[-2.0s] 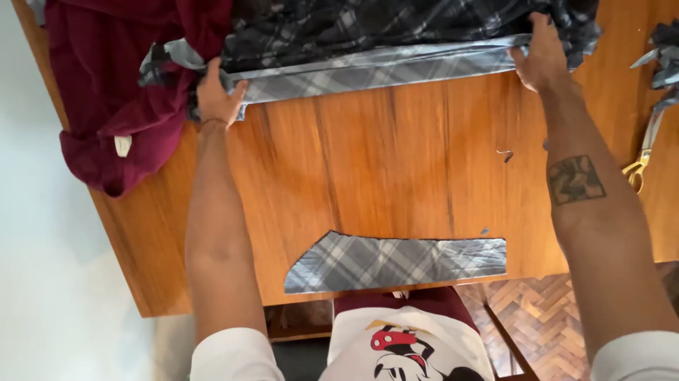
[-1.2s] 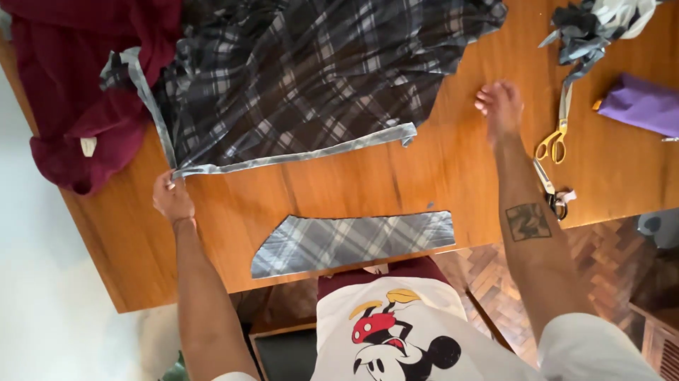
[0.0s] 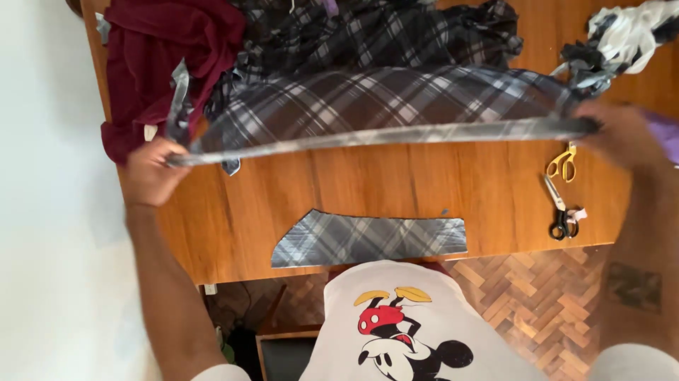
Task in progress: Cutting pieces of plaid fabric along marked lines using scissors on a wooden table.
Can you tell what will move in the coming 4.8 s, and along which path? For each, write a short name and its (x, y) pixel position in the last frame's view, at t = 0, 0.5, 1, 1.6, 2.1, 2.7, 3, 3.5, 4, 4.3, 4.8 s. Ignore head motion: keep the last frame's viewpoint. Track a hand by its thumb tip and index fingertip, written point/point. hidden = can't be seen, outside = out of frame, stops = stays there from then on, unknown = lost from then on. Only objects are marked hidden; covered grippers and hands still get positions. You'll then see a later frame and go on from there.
large dark plaid fabric: (366, 85) (382, 121) (380, 129) (398, 110) (402, 97) (408, 89) (405, 83) (406, 92) (390, 117) (386, 118) (376, 121)
left hand: (193, 164)/(188, 157) (248, 194)/(249, 193) (239, 194)/(237, 193) (235, 142)/(234, 140) (253, 107)/(252, 105) (247, 95)/(247, 92) (268, 102)/(264, 89) (310, 137)/(298, 116) (305, 199)/(289, 181) (299, 180)/(294, 167) (251, 154)/(248, 139)
right hand: (571, 140)/(576, 130) (506, 186)/(506, 180) (513, 207)/(513, 202) (548, 183)/(554, 179) (552, 144)/(558, 140) (567, 124)/(575, 121) (548, 129)/(563, 114) (482, 145)/(506, 128) (472, 178)/(494, 156) (471, 171)/(491, 154) (468, 161)/(482, 147)

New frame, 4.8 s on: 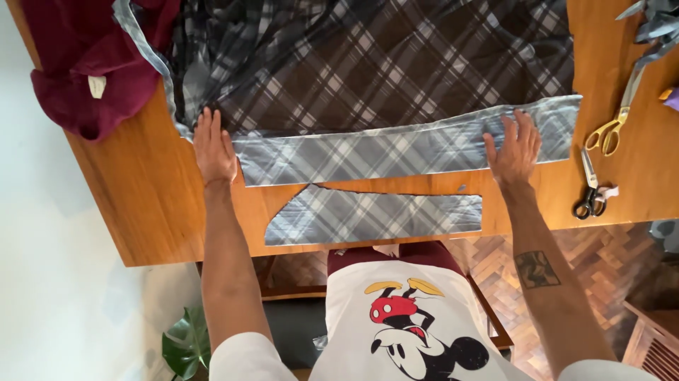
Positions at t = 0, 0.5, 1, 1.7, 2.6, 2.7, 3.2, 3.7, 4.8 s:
large dark plaid fabric: (377, 85) (361, 93) (361, 91) (364, 54) (369, 55) (370, 55) (365, 59) (366, 52) (366, 68)
left hand: (224, 129)/(218, 109) (251, 146)/(248, 137) (249, 139)/(245, 136) (272, 138)/(268, 131) (266, 121)/(262, 118) (269, 120)/(264, 113) (339, 125)/(341, 119) (337, 125)/(338, 118) (305, 162)/(293, 136)
right hand: (485, 133)/(504, 117) (486, 119)/(487, 105) (484, 119)/(490, 116) (494, 108)/(497, 104) (497, 103)/(502, 98) (494, 103)/(504, 92) (422, 123)/(420, 114) (362, 132)/(359, 119) (460, 110)/(460, 102)

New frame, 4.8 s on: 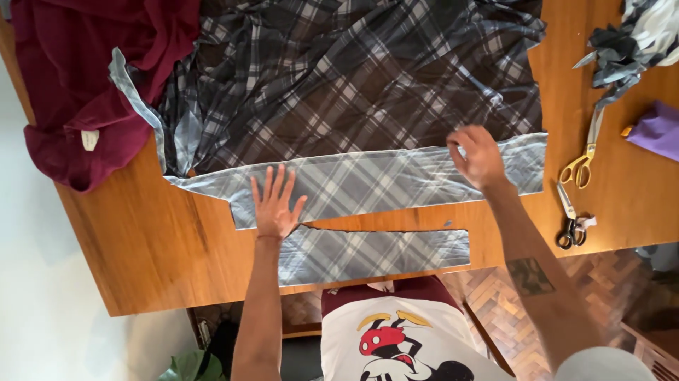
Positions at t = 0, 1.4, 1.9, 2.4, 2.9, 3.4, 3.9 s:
large dark plaid fabric: (361, 106) (370, 118) (357, 125) (357, 125) (346, 135) (359, 126) (362, 122)
left hand: (305, 197)/(293, 172) (282, 207)/(258, 189) (260, 271)/(245, 269) (234, 209)/(230, 204) (221, 191)/(215, 183) (225, 188)/(221, 186) (217, 195)/(212, 192)
right hand: (452, 143)/(451, 136) (460, 180)/(481, 149) (479, 227)/(487, 221) (496, 182)/(501, 178) (490, 153)/(491, 149) (506, 145)/(506, 143) (511, 151)/(526, 143)

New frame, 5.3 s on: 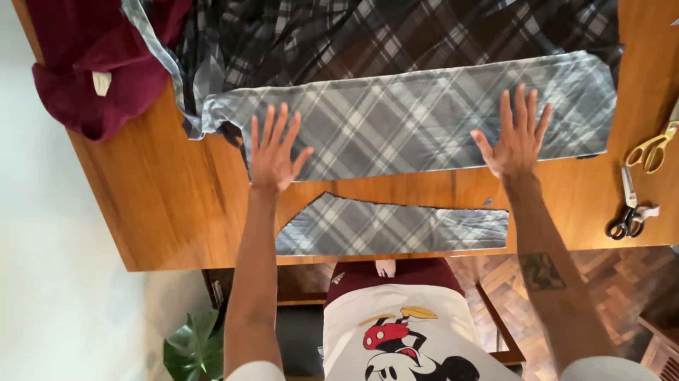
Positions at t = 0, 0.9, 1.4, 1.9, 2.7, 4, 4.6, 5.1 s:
large dark plaid fabric: (403, 69) (395, 65) (381, 91) stops
small cut gray plaid piece: (385, 228) (385, 228) (385, 228) (385, 228) (377, 238) (379, 144) (377, 142) (367, 140)
left hand: (311, 148)/(296, 114) (293, 157)/(239, 119) (239, 175)/(212, 165) (278, 228)/(267, 221) (319, 208)/(313, 202) (294, 119)/(290, 118) (266, 132)/(254, 122) (259, 179)/(243, 180)
right hand: (471, 131)/(507, 94) (476, 118)/(525, 76) (528, 138)/(562, 119) (494, 199)/(502, 194) (477, 212)/(487, 211) (495, 115)/(503, 112) (479, 132)/(508, 110) (478, 148)/(501, 122)

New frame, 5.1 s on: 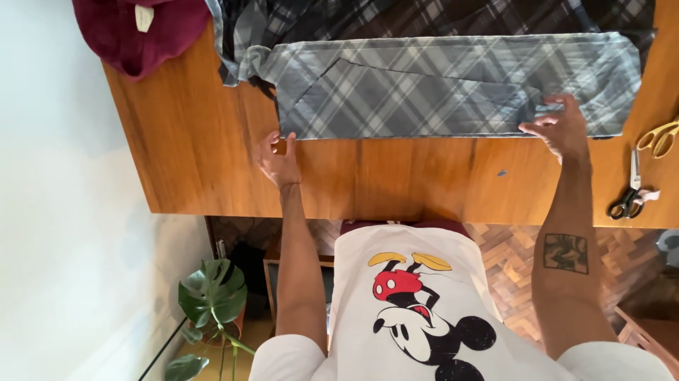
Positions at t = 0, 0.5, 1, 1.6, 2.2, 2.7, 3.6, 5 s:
black-handled scissors: (632, 188) (632, 188) (632, 188) (632, 188) (632, 188) (632, 188) (632, 188) (610, 247)
left hand: (294, 135)/(278, 134) (290, 132)/(285, 139) (287, 132)/(281, 137) (289, 134)/(285, 141) (327, 133)/(315, 122) (382, 123)/(369, 88) (379, 227)/(374, 220) (516, 240)/(510, 233)
right hand: (520, 127)/(546, 102) (523, 130)/(546, 116) (524, 135)/(549, 122) (525, 132)/(555, 120) (527, 123)/(550, 114) (483, 134)/(505, 111) (597, 212)/(626, 206) (611, 251)/(595, 264)

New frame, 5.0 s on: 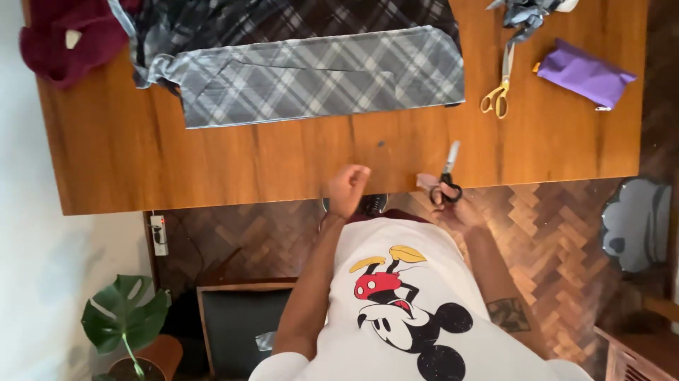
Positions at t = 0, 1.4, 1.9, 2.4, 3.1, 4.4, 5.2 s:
black-handled scissors: (447, 177) (610, 210) (611, 165) (499, 145) (407, 141) (395, 133) (395, 130)
gold-handled scissors: (503, 87) (529, 67) (501, 119) (352, 89) (334, 76) stops
left hand: (364, 171)/(363, 171) (529, 98)/(528, 60) (501, 134)/(493, 125) (345, 101)/(352, 85) (371, 120)/(369, 103) (385, 115)/(386, 108) (383, 119)/(386, 110)
right hand: (452, 183)/(446, 199) (581, 220)/(568, 226) (586, 175)/(573, 187) (481, 159)/(475, 170) (406, 161)/(399, 174) (392, 153)/(389, 165) (393, 148)/(388, 161)

